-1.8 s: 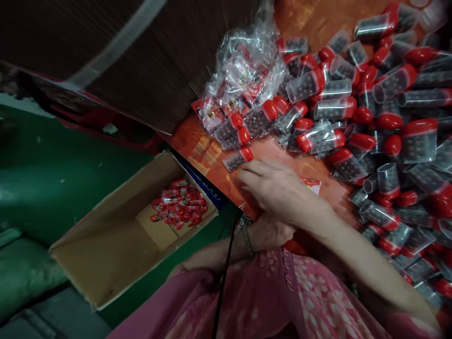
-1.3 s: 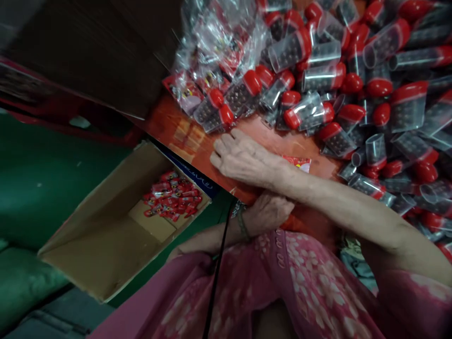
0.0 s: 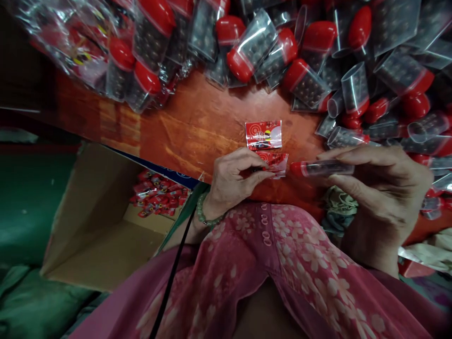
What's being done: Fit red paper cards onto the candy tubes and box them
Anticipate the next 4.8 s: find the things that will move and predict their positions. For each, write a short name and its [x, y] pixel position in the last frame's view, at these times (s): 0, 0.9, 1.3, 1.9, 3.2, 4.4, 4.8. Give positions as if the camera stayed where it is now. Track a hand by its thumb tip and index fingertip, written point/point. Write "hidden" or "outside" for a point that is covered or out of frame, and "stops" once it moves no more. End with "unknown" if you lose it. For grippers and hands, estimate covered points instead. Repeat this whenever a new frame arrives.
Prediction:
clear candy tube with red cap: [321, 169] [307, 168] hidden hidden [296, 175] [297, 185] [311, 177]
red printed card sleeve: [275, 166] [275, 171] [276, 172] [275, 175] [269, 180] [270, 182] [274, 169]
left hand: [278, 176]/[267, 170] [276, 178]/[270, 175] [280, 182]/[271, 177] [280, 184]/[272, 178] [290, 188]/[284, 178] [291, 193]/[291, 182] [277, 201]/[276, 142]
right hand: [325, 178]/[332, 158] [315, 179]/[299, 170] unknown

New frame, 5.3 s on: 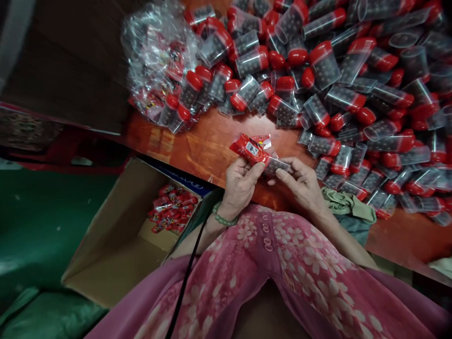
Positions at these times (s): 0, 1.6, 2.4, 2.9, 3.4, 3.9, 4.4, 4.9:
clear candy tube with red cap: [274, 166] [273, 145] [275, 145] [275, 145] [283, 140] [275, 138] [271, 138] [272, 135]
red printed card sleeve: [250, 151] [261, 124] [264, 126] [264, 126] [275, 118] [265, 117] stops
left hand: [267, 162]/[266, 154] [273, 142]/[283, 134] [264, 128]/[272, 145] [260, 131]/[264, 149] [264, 131]/[269, 142] [265, 120]/[268, 136] [262, 119]/[266, 141] [276, 128]/[278, 140]
right hand: [274, 172]/[274, 167] [273, 154]/[270, 161] [272, 149]/[270, 152] [276, 139]/[273, 146] [284, 135]/[281, 142] [279, 136]/[274, 143] stops

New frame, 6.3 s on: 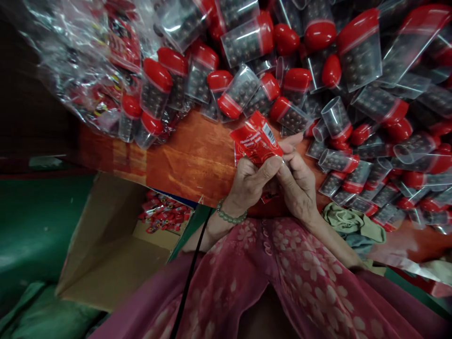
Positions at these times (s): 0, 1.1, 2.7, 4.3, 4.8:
clear candy tube with red cap: [272, 156] [257, 140] hidden hidden hidden
red printed card sleeve: [257, 139] [251, 128] hidden hidden hidden
clear candy tube with red cap: [129, 119] [129, 119] [129, 119] hidden [203, 134]
left hand: [280, 154]/[283, 150] [270, 145]/[275, 146] unknown
right hand: [277, 165]/[270, 165] [269, 174]/[271, 160] [273, 199]/[270, 180] [148, 149]/[136, 145] [212, 147]/[192, 144]

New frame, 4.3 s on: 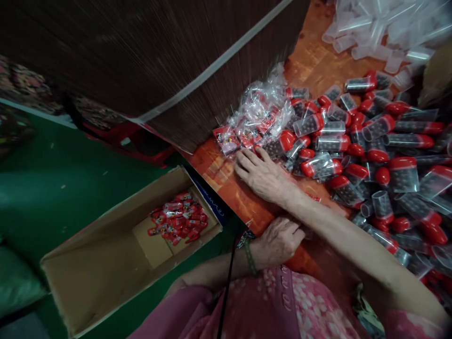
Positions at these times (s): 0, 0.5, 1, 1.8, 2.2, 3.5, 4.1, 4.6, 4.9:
clear candy tube with red cap: hidden hidden [341, 186] [348, 249] [342, 252] [336, 247] [328, 238] [333, 232] [331, 231]
red printed card sleeve: hidden [303, 226] [308, 231] [313, 235] [307, 240] [309, 245] [305, 228] [309, 216] [305, 209]
clear candy tube with red cap: hidden [278, 175] [287, 185] stops
left hand: [296, 238]/[300, 235] [298, 232]/[298, 238] [306, 228]/[299, 238] [321, 244]/[311, 240] [315, 247]/[308, 244] [334, 262]/[319, 257] [328, 238]/[315, 209] [308, 218]/[307, 203] [323, 225]/[312, 216]
right hand: [242, 171]/[234, 165] [281, 185]/[268, 178] [340, 189]/[344, 170] [349, 257]/[358, 248] [344, 261]/[336, 250] [341, 253]/[340, 238] [331, 246]/[333, 225] [331, 238]/[329, 222] [325, 236]/[325, 221]

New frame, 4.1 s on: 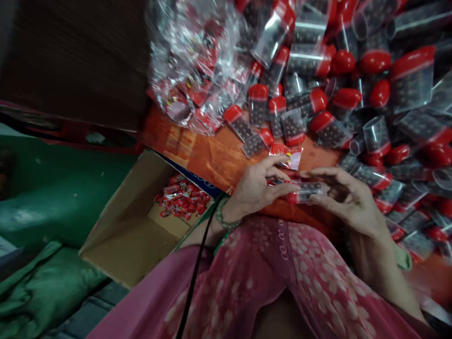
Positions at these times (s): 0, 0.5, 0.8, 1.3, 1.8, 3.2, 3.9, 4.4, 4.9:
clear candy tube with red cap: [305, 193] [310, 186] [308, 184] [304, 178] [300, 173] [306, 171] [294, 171] [297, 168] [293, 165]
red printed card sleeve: [282, 186] [282, 174] [279, 167] [282, 158] [282, 151] [279, 155] [269, 148] [274, 148] [278, 156]
left hand: [304, 193]/[293, 164] [275, 178]/[282, 159] [298, 181]/[290, 172] [298, 178]/[290, 164] [295, 160]/[294, 167] [296, 168]/[299, 171] [286, 153]/[292, 153] [289, 162]/[292, 159] [297, 171]/[301, 164]
right hand: [309, 199]/[310, 177] [308, 192]/[307, 175] [303, 191]/[304, 175] [297, 188]/[297, 166] [303, 183]/[300, 165] [299, 184]/[309, 160] [295, 183]/[294, 170] [295, 177]/[295, 169] [297, 180]/[293, 174]

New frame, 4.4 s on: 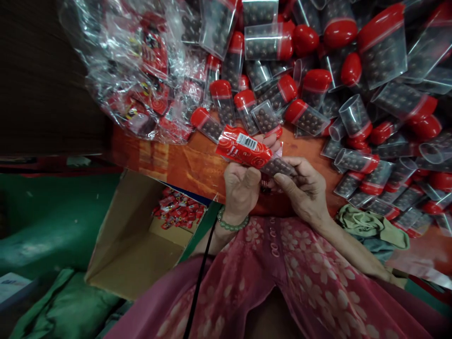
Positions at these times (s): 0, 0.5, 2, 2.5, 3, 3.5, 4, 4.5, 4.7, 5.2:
clear candy tube with red cap: [274, 166] [270, 163] [154, 214] hidden hidden hidden hidden hidden hidden hidden
red printed card sleeve: [244, 149] [252, 156] [158, 218] hidden hidden hidden hidden hidden hidden hidden
clear candy tube with red cap: [234, 143] [234, 143] [234, 143] [234, 143] [234, 143] [234, 143] [229, 139] [270, 134] [302, 131] [341, 157]
red printed card sleeve: [266, 151] [266, 151] [266, 151] [266, 151] [266, 151] [264, 148] [267, 146] [270, 144] [272, 143] [266, 143]
left hand: [256, 166]/[270, 156] [272, 170]/[280, 160] [161, 213]/[151, 196] [360, 221]/[361, 210] [374, 234]/[354, 209] [266, 176]/[268, 168] unknown
right hand: [273, 177]/[274, 166] [275, 179]/[273, 172] [334, 233]/[332, 215] [367, 220]/[358, 213] [370, 227]/[364, 216] [257, 163]/[254, 152] [202, 160]/[208, 162] [212, 150]/[220, 151] [352, 105]/[337, 123] [383, 170]/[361, 154]

